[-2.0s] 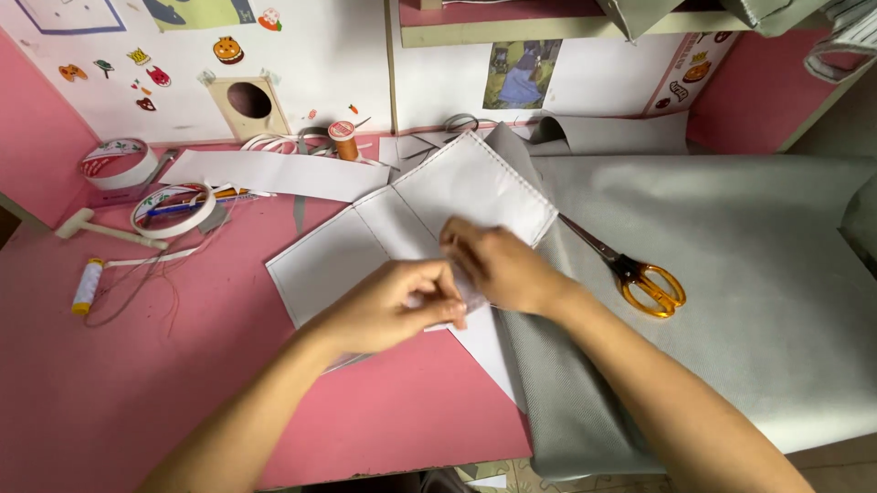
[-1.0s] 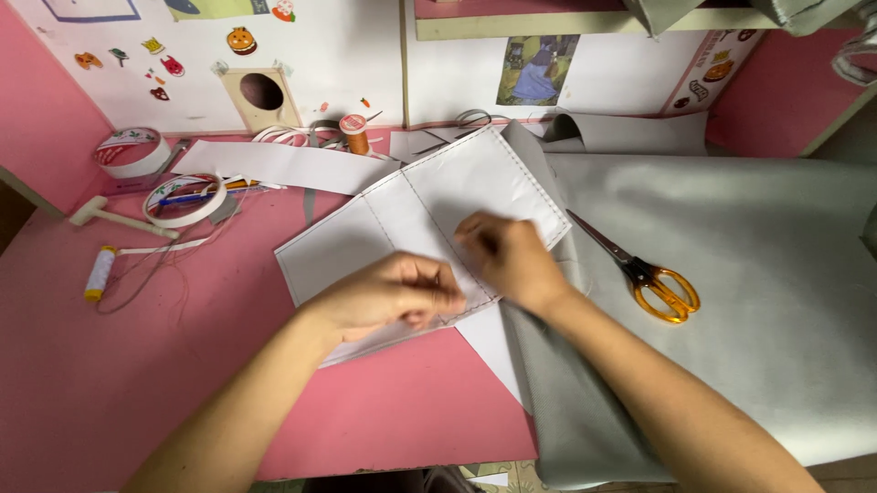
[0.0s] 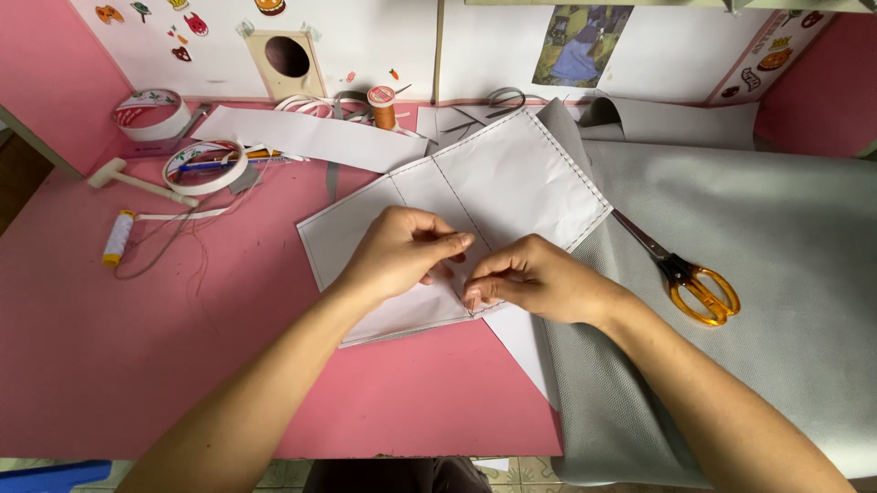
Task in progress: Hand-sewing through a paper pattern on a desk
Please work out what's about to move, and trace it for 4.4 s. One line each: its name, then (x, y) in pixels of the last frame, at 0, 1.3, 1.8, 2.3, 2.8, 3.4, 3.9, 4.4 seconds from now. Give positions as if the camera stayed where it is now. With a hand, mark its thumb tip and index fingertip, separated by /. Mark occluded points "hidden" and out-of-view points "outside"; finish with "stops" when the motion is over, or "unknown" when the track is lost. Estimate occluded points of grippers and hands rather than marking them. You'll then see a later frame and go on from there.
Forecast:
white paper pattern with grey fabric backing: (452, 205) (452, 224) (452, 224) (459, 218) (462, 206) (459, 206) (453, 195) (435, 201)
sewing needle with thread: (467, 294) (466, 308) (467, 304) (467, 285) (473, 269) (465, 275) (442, 271) (730, 248)
left hand: (470, 244)/(467, 246) (441, 319)/(420, 331) (440, 309)/(415, 322) (447, 292)/(416, 303) (445, 276)/(430, 294) (445, 273)/(438, 281) (440, 265)/(447, 263) (421, 247)/(431, 247)
right hand: (466, 292)/(462, 300) (468, 303)/(458, 306) (468, 303)/(459, 304) (472, 285)/(471, 290) (474, 256)/(476, 268) (465, 270)/(465, 270) (445, 277)/(441, 275) (733, 240)/(743, 254)

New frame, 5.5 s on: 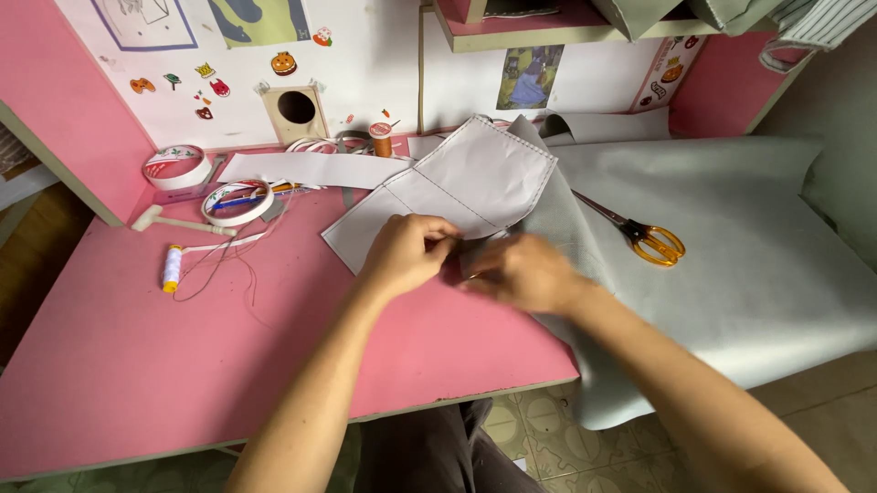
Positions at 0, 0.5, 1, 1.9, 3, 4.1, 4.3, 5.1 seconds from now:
white paper pattern with grey fabric backing: (438, 200) (438, 191) (435, 190) (441, 185) (440, 189) (439, 188) (440, 189) (450, 185)
sewing needle with thread: (469, 279) (496, 239) (507, 179) (475, 235) (478, 240) (479, 241) (477, 241) (471, 242)
left hand: (450, 243)/(463, 238) (472, 253)/(472, 255) (459, 262)/(477, 248) (452, 249)/(465, 250) (438, 253)/(449, 259) (444, 252)/(449, 262) (445, 250)/(448, 262) (442, 236)/(453, 244)
right hand: (465, 287)/(470, 283) (508, 235)/(505, 228) (518, 186)/(493, 174) (477, 229)/(471, 225) (476, 230)/(474, 229) (477, 230)/(475, 230) (476, 232)/(474, 230) (475, 240)/(475, 241)

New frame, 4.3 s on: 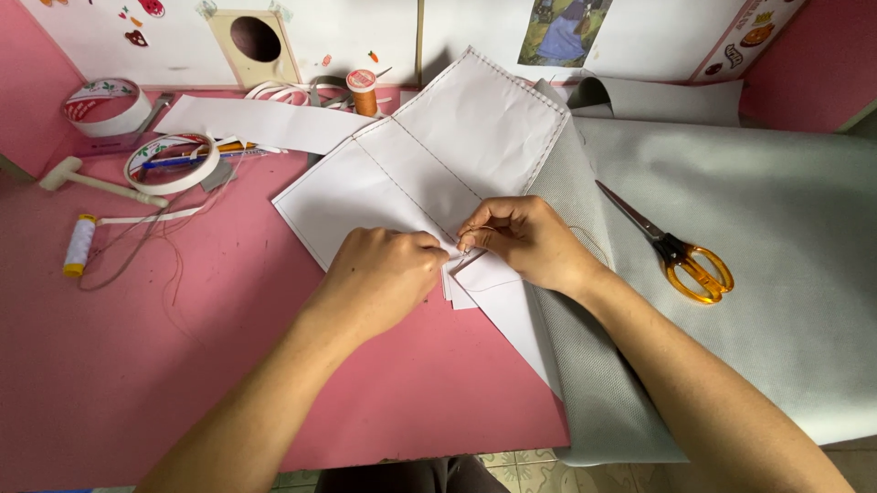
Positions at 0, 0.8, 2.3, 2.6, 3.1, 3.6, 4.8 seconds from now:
white paper pattern with grey fabric backing: (418, 178) (431, 175) (434, 181) (432, 182) (431, 184) (436, 185) (442, 179)
sewing needle with thread: (462, 251) (454, 251) (452, 235) (449, 237) (450, 238) (444, 239) (454, 231)
left hand: (417, 262)/(419, 277) (414, 244)/(428, 256) (424, 241)/(433, 240) (423, 242)/(433, 238) (421, 246)/(433, 244) (419, 244)/(430, 243) (433, 233)/(443, 227)

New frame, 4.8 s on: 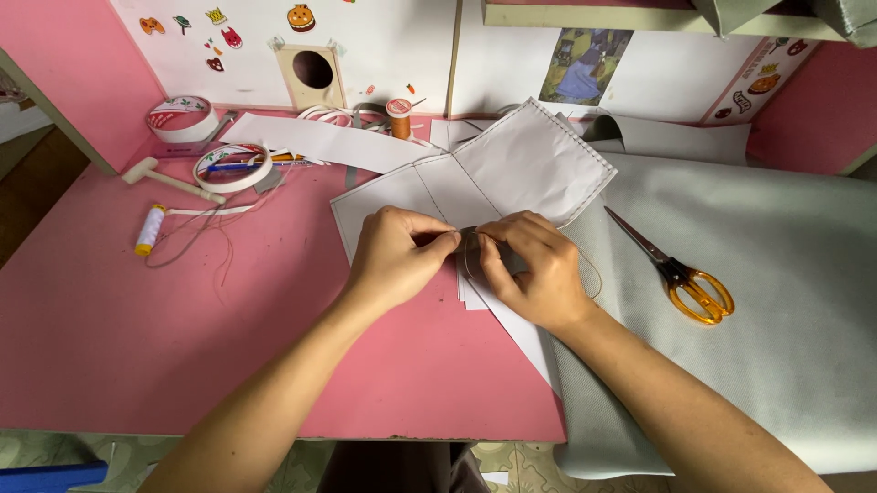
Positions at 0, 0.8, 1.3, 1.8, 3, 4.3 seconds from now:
sewing needle with thread: (470, 233) (463, 212) (486, 224) (497, 233) (490, 222) (478, 243)
left hand: (452, 237)/(461, 232) (448, 224)/(460, 221) (458, 237)/(477, 244) (459, 255)/(472, 261) (484, 289)/(487, 289) (472, 283)/(441, 302)
right hand: (480, 238)/(477, 238) (487, 229)/(490, 227) (505, 215)/(502, 222) (528, 205)/(513, 212) (496, 228)/(491, 224) (481, 252)/(481, 245)

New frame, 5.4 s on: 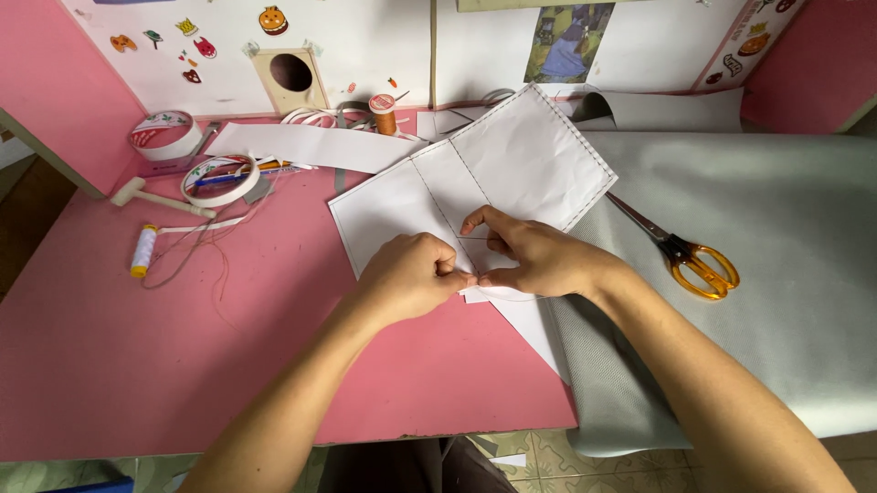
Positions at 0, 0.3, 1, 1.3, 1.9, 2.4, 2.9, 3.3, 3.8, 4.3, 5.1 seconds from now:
sewing needle with thread: (474, 238) (472, 237) (476, 239) (480, 234) (478, 231) (487, 228) (485, 235) (483, 240) (471, 271) stops
left hand: (463, 281)/(436, 293) (460, 283)/(434, 292) (457, 286)/(430, 294) (455, 284)/(430, 292) (454, 286)/(430, 295) (453, 287)/(427, 296) (475, 265)/(479, 274) (457, 257)/(473, 266) (452, 300)/(468, 272) (451, 297)/(468, 276) (452, 291)/(456, 287)
right hand: (486, 285)/(470, 242) (484, 286)/(467, 243) (490, 284)/(471, 242) (490, 276)/(475, 238) (484, 282)/(467, 239) (495, 260)/(475, 234) (498, 246)/(478, 227) (487, 235)/(477, 229) (477, 266)/(473, 264) stops

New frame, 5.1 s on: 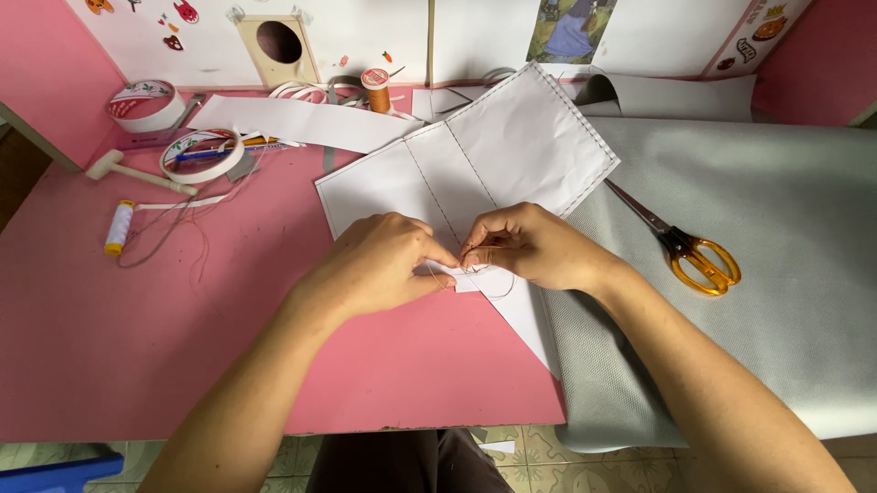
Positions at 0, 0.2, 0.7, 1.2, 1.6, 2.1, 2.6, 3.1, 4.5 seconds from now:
left hand: (441, 278)/(445, 275) (443, 276)/(447, 273) (441, 277)/(451, 273) (450, 275)/(443, 275) (449, 274)/(427, 278) (451, 270)/(422, 278) (434, 255)/(434, 276) (436, 239)/(436, 256) (445, 253)/(427, 274)

